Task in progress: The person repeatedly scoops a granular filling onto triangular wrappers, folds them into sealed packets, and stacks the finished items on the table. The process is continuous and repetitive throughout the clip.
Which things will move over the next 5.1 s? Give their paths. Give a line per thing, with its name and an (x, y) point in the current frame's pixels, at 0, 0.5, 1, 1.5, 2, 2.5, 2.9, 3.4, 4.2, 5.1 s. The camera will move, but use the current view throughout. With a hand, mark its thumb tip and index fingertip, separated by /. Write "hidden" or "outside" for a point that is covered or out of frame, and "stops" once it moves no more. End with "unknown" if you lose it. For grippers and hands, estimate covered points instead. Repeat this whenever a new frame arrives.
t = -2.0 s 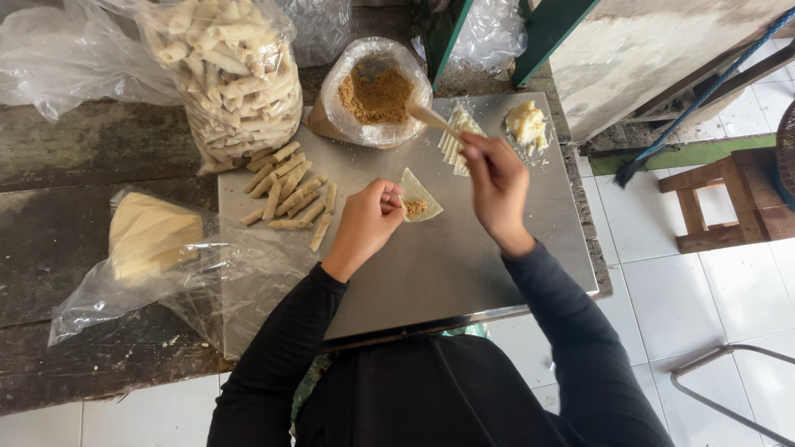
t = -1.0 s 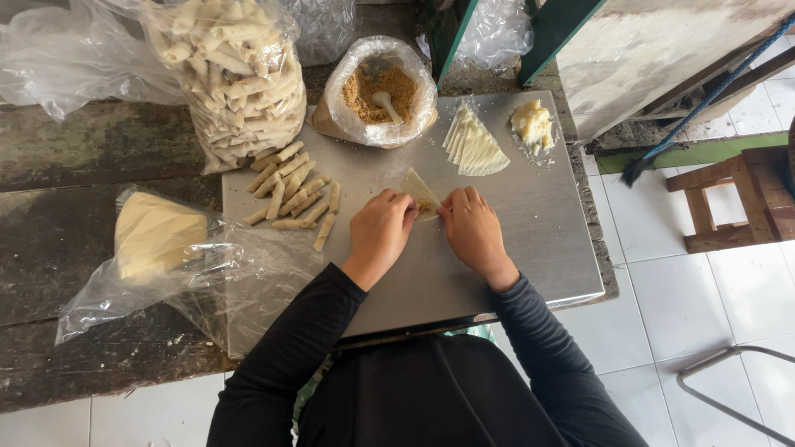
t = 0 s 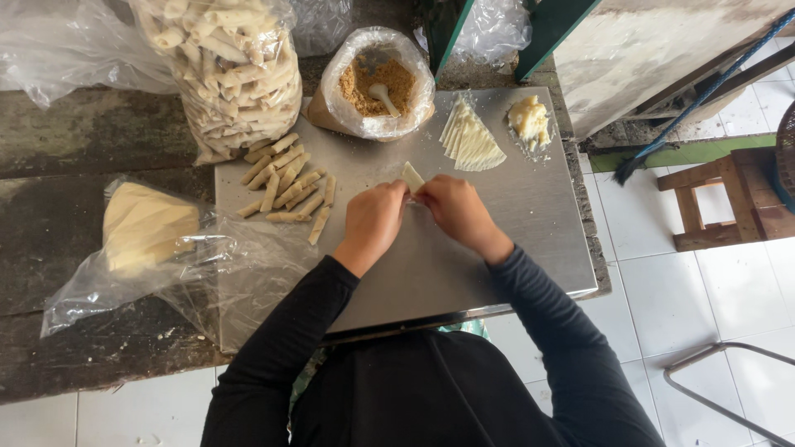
triangular pastry wrapper: (412, 184) (411, 185) (410, 185) (409, 185) (413, 190) (409, 187) (405, 177) (392, 171) (278, 187) (278, 187)
triangular pastry wrapper: hidden hidden hidden hidden hidden hidden hidden hidden (496, 114) (420, 189)
left hand: (406, 196)/(403, 196) (400, 204)/(398, 203) (409, 194)/(403, 192) (402, 182)/(397, 185) (406, 197)/(403, 197) (399, 175)/(390, 164) (400, 162)/(393, 160) (396, 177)/(384, 177) (469, 177)/(476, 150) (403, 198)/(388, 188)
right hand: (418, 196)/(418, 194) (421, 203)/(423, 196) (424, 187)/(419, 184) (415, 183)/(421, 179) (422, 198)/(422, 192) (415, 171)/(421, 162) (427, 134)/(434, 130) (466, 177)/(468, 162) (511, 98)/(509, 93) (402, 137)/(396, 108)

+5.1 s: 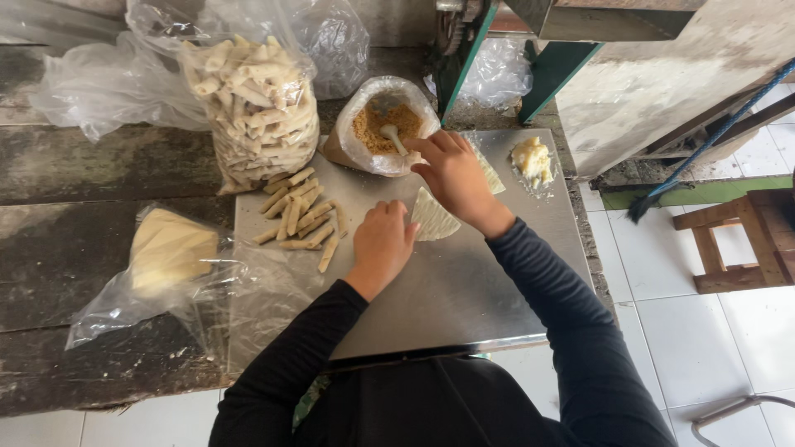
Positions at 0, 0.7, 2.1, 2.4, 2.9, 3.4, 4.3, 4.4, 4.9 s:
white plastic spoon: (395, 139) (406, 123) (452, 230) (443, 155) (397, 128) stops
left hand: (416, 226)/(402, 216) (415, 229)/(408, 218) (413, 230)/(408, 220) (414, 229)/(413, 214) (424, 229)/(421, 228) (424, 229)/(419, 229) (420, 227)/(418, 227) (421, 228)/(423, 214) (419, 228)/(417, 227)
right hand: (415, 170)/(410, 144) (430, 106)/(423, 108) (493, 260)/(480, 247) (481, 185)/(474, 174) (448, 216)/(460, 198) (454, 232)/(460, 227) (440, 242)/(428, 225) (433, 243)/(427, 226) (432, 236)/(428, 228)

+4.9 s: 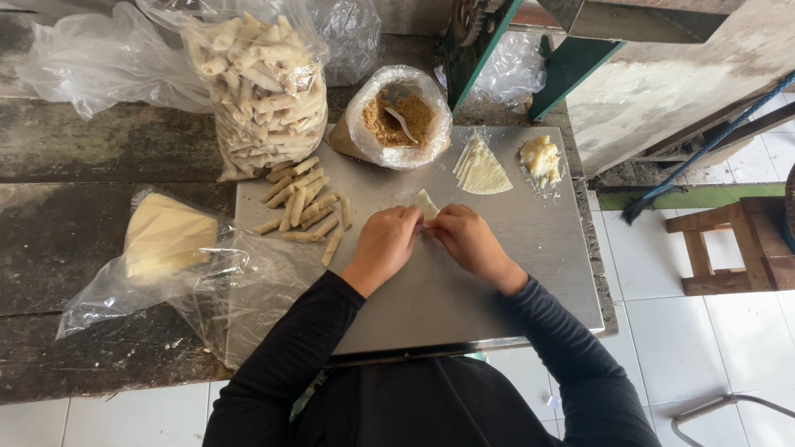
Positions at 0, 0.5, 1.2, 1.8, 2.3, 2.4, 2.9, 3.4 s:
triangular pastry wrapper: (426, 211) (424, 219) (424, 215) (422, 211) (423, 215) (419, 214) (419, 203) (368, 182)
left hand: (419, 224)/(416, 223) (421, 221)/(414, 220) (418, 218)/(412, 215) (416, 209)/(411, 211) (416, 221)/(410, 217) (413, 214)/(408, 202) (421, 209)/(417, 204) (368, 182)/(360, 184)
right hand: (432, 233)/(428, 225) (425, 223)/(436, 214) (426, 218)/(433, 213) (430, 210)/(434, 205) (429, 219)/(434, 214) (428, 210)/(433, 203) (451, 158)/(457, 159) (472, 185)/(473, 182)

